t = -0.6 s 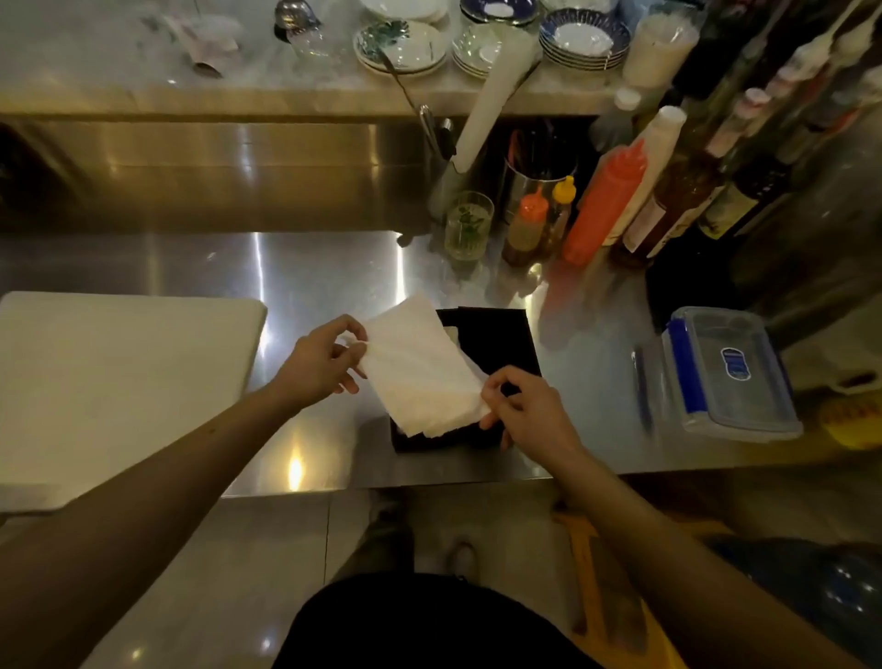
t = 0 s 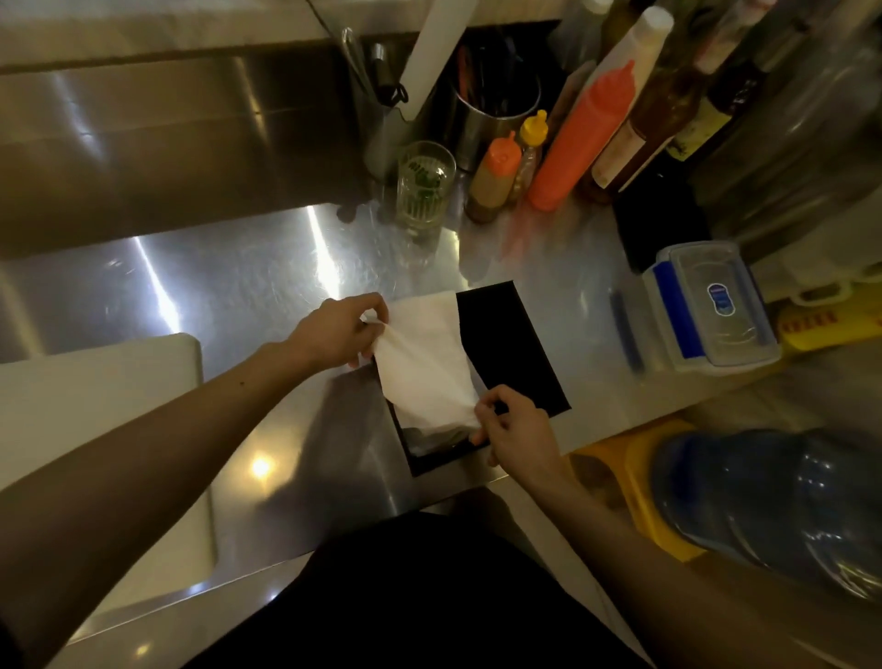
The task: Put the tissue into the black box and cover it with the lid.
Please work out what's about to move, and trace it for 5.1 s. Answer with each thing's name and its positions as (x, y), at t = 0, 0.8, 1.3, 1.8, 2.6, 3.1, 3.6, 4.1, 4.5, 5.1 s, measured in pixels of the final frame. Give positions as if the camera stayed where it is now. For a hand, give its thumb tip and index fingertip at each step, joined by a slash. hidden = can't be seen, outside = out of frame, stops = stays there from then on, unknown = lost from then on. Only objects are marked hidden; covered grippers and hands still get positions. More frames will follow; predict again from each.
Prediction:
white tissue stack: (426, 361) (424, 367) (420, 365) (419, 373) (433, 389) (429, 384) (429, 384) hidden hidden hidden
black tissue box with hinged lid: (480, 370) (480, 370) (480, 370) (480, 370) (480, 370) (471, 377) (477, 386) (437, 391) (436, 391) (434, 363)
left hand: (379, 322)/(384, 325) (385, 324)/(385, 318) (426, 405)/(414, 362) (434, 405)/(414, 372) (438, 433)/(413, 347) (404, 392)/(388, 378) (376, 396)/(413, 381) (365, 397)/(398, 384) (372, 394)/(398, 380) (361, 362)/(378, 348)
right hand: (479, 404)/(477, 409) (473, 405)/(480, 406) (439, 382)/(427, 340) (434, 393)/(424, 337) (449, 420)/(435, 340) (517, 365)/(526, 342) (549, 345)/(523, 339) (466, 397)/(472, 378) (464, 397)/(468, 381) (476, 371)/(472, 344)

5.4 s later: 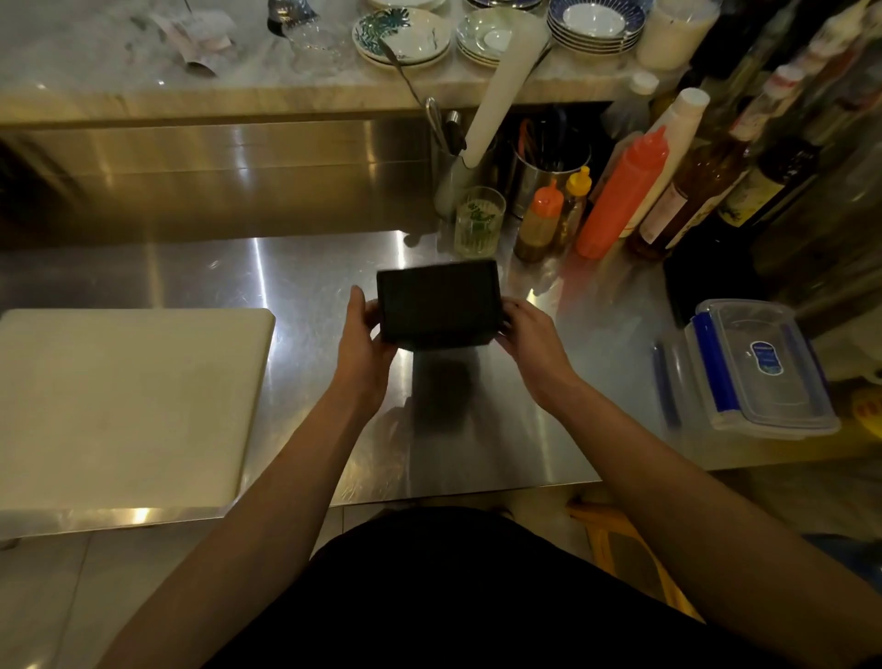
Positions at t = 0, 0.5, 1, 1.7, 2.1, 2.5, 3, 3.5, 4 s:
white tissue stack: hidden (434, 344) (435, 365) stops
black tissue box with hinged lid: (438, 305) (441, 359) (440, 373) stops
left hand: (362, 293)/(400, 298) (411, 363)/(397, 332) (414, 386)/(395, 350) stops
right hand: (504, 309)/(486, 305) (464, 356)/(470, 324) (445, 375)/(452, 338) (431, 370)/(440, 348) (445, 374)/(453, 356) (439, 365)/(448, 345) (433, 365)/(439, 360) (445, 359)/(447, 361) (450, 351)/(450, 354)

